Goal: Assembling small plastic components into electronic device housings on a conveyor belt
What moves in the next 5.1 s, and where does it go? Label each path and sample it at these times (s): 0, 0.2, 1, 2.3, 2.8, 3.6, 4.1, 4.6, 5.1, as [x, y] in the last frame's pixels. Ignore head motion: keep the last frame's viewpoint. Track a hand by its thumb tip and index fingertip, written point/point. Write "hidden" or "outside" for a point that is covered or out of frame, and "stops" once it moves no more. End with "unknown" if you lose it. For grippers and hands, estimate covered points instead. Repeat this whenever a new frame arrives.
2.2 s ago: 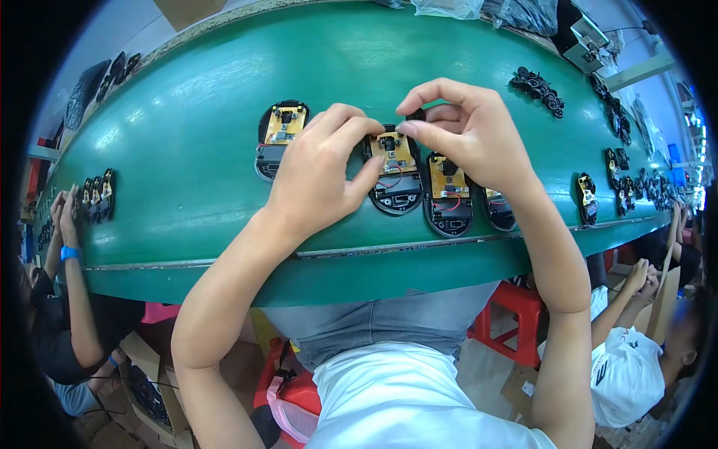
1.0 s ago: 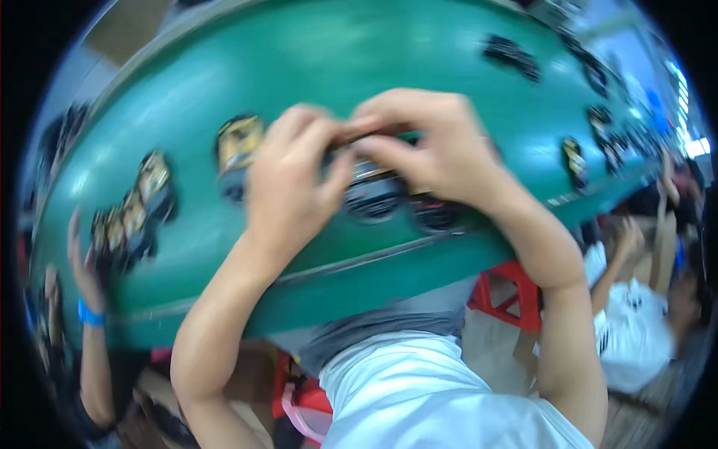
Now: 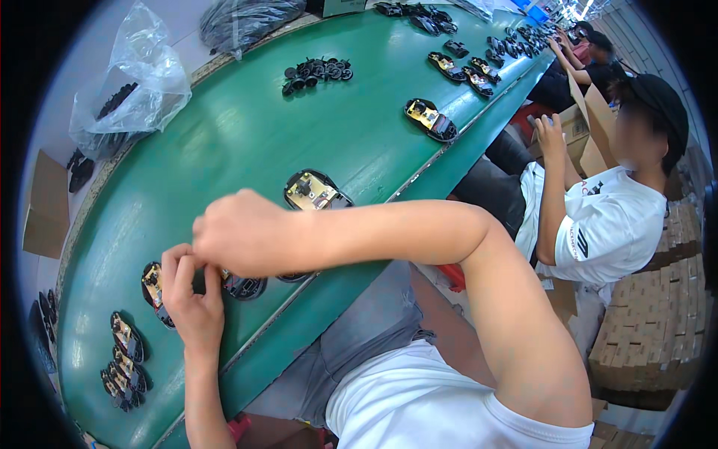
pile of black scroll wheels: [316, 74] [316, 74] [316, 74] [316, 74] [316, 74] [316, 74] [316, 74] [316, 74] [363, 49]
open mouse base with circuit board: [157, 292] [157, 292] [157, 292] [157, 292] [157, 292] [157, 292] [210, 238] [224, 233] [244, 203]
left hand: [209, 262]/[201, 261] [212, 260]/[208, 258] [211, 260]/[203, 251] [203, 281]/[208, 252] [208, 291]/[212, 245] [217, 280]/[219, 231] [225, 249]/[221, 225] [226, 250]/[213, 230] [258, 226]/[233, 202]
right hand: [218, 255]/[220, 253] [217, 247]/[218, 241] [224, 252]/[219, 246] [226, 242]/[222, 235] [229, 236]/[226, 230] [224, 235]/[223, 223] [262, 195]/[252, 185] [325, 82]/[325, 69] [353, 61]/[353, 31]

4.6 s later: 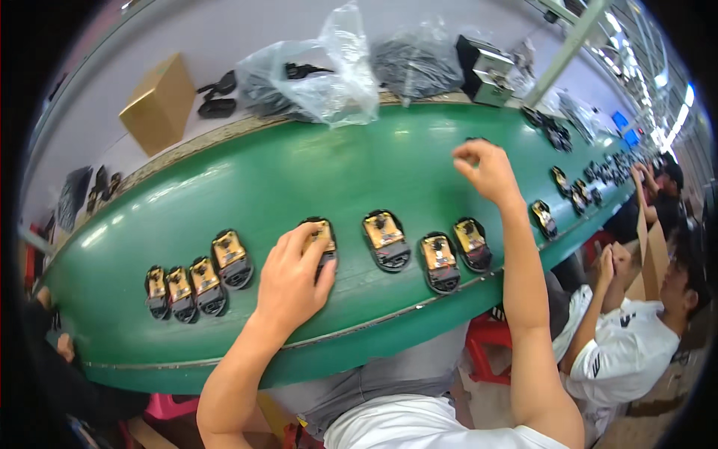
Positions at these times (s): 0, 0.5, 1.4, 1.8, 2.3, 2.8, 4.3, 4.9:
pile of black scroll wheels: [476, 150] [486, 145] [355, 168] [317, 195] [298, 195] [299, 221] [352, 224] [360, 219]
open mouse base with circuit board: [319, 247] [337, 244] [333, 245] [341, 266] [348, 280] [348, 295] hidden [325, 289]
left hand: [326, 264]/[325, 243] [362, 259]/[353, 230] [370, 262]/[355, 237] [376, 266]/[361, 254] [376, 268]/[360, 260] [370, 278]/[361, 268] [345, 265]/[334, 252] [333, 263]/[329, 251]
right hand: [454, 165]/[457, 153] [475, 151]/[484, 124] [357, 168]/[346, 157] [323, 194]/[311, 184] [301, 194]/[299, 183] [303, 213]/[287, 203] [347, 224]/[338, 209] [352, 221]/[345, 212]

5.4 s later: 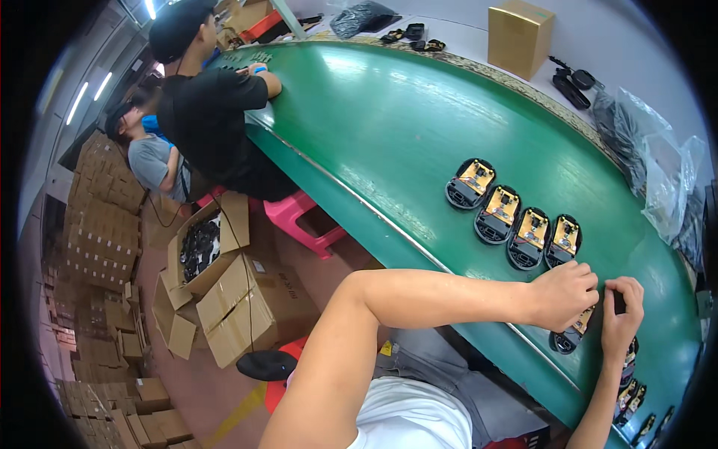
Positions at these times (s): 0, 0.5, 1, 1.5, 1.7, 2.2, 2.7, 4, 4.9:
pile of black scroll wheels: [618, 302] [630, 348] stops
open mouse base with circuit board: [571, 330] [570, 331] [573, 331] [577, 332] [572, 327] [599, 318] [599, 318] [595, 361] [588, 360]
black scroll wheel: hidden hidden [601, 298] [604, 300] [598, 297] hidden hidden [612, 343] [605, 340]
left hand: [575, 311]/[581, 304] [584, 312]/[589, 296] [588, 310]/[590, 293] [592, 307]/[592, 296] [591, 301]/[589, 290] [620, 289]/[622, 279] [616, 294]/[618, 281] [597, 340]/[606, 331] [592, 335]/[598, 329]
right hand: [611, 291]/[613, 289] [613, 298]/[615, 295] [605, 308]/[609, 299] [603, 307]/[607, 292] [601, 304]/[603, 291] [633, 279]/[630, 265] [629, 281]/[627, 269] [606, 348]/[615, 336] [603, 343]/[611, 335]

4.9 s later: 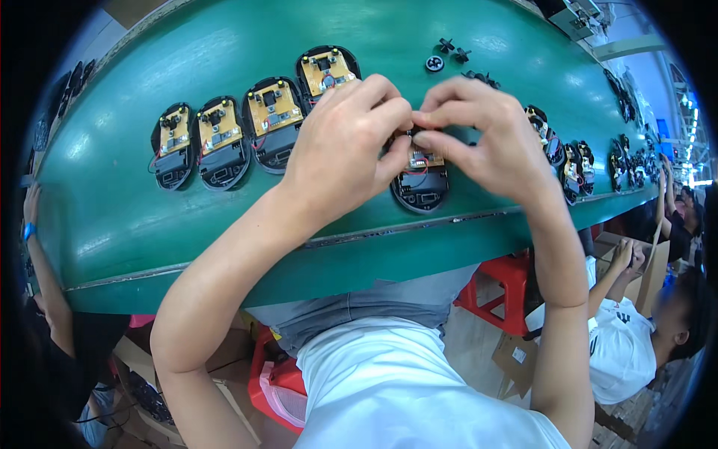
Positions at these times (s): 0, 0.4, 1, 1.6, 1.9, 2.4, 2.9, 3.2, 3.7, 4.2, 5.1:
black scroll wheel: [434, 64] [434, 64] [434, 64] [410, 81] [390, 83] [358, 76] [354, 81] [365, 81] hidden hidden hidden
left hand: [399, 140]/[396, 127] [401, 137]/[406, 122] [313, 86]/[323, 65] [355, 130]/[349, 98] [337, 94]/[337, 71] [356, 89]/[344, 72] [352, 90]/[342, 77] [360, 86]/[350, 73] [400, 79]/[395, 72] [457, 63]/[447, 49] [454, 63]/[444, 54]
right hand: [426, 135]/[428, 116] [425, 143]/[434, 121] [455, 66]/[452, 49] [413, 92]/[404, 70] [397, 100]/[392, 71] [372, 80]/[368, 58] [372, 85]/[368, 65] [384, 81]/[380, 73] [414, 58]/[414, 62] [455, 44]/[459, 46] [466, 56]/[465, 53]

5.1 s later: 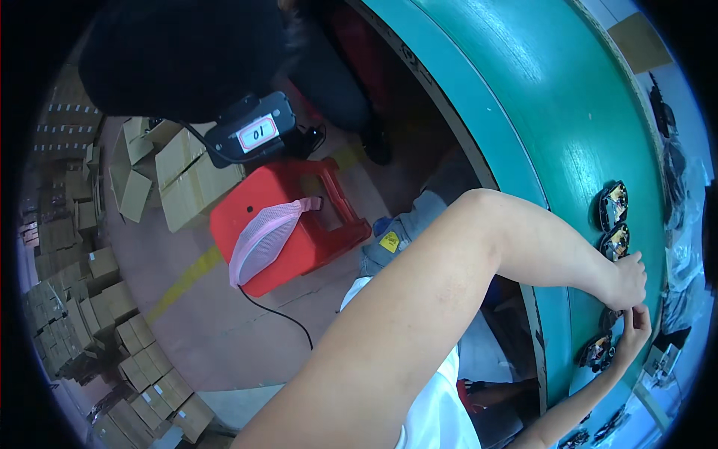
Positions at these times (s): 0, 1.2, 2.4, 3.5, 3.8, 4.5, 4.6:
black scroll wheel: hidden hidden [606, 307] [606, 296] [608, 301] [604, 285] [605, 284]
left hand: [624, 303]/[626, 293] [620, 281]/[621, 277] [599, 305]/[609, 298] [602, 297]/[605, 293] [601, 300]/[607, 295] [598, 283]/[607, 280] [599, 281]/[607, 278]
right hand: [628, 307]/[629, 305] [618, 290]/[618, 282] [601, 316]/[611, 308] [601, 307]/[604, 303] [605, 309]/[615, 304] [598, 294]/[604, 288] [601, 292]/[607, 287]

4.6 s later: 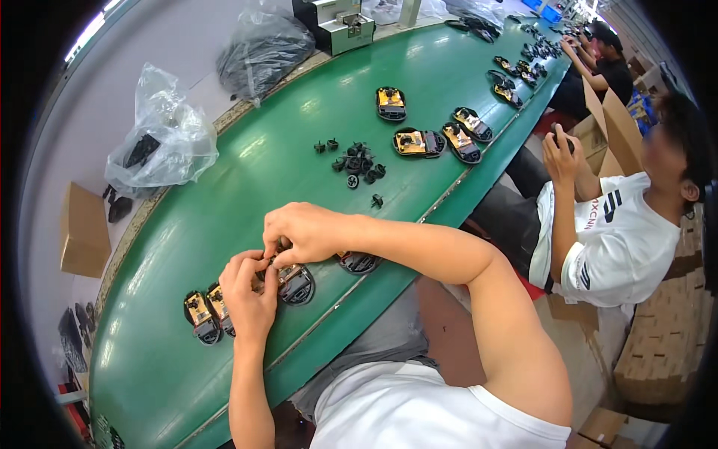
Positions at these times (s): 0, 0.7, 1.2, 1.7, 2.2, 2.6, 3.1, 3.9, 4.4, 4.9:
open mouse base with circuit board: [390, 104] [390, 104] [390, 104] [390, 104] [390, 104] [390, 104] [390, 104] [390, 104] [339, 123] [153, 276]
black scroll wheel: [271, 260] [285, 253] [295, 247] [295, 246] [298, 245] [300, 242] [301, 245] [295, 246] hidden hidden
left hand: [272, 271]/[263, 268] [281, 263]/[274, 260] [293, 259]/[284, 254] [292, 257]/[284, 255] [297, 256]/[289, 252] [295, 254]/[289, 250] [298, 255]/[292, 251] [289, 260]/[282, 252] [332, 231]/[322, 226] [353, 210]/[343, 198]
right hand: [279, 265]/[273, 256] [290, 260]/[287, 250] [304, 251]/[295, 238] [303, 253]/[299, 242] [307, 249]/[309, 240] [308, 247]/[305, 240] [304, 245]/[306, 241] [380, 84]/[399, 56] [348, 116]/[335, 104] [169, 244]/[152, 261]

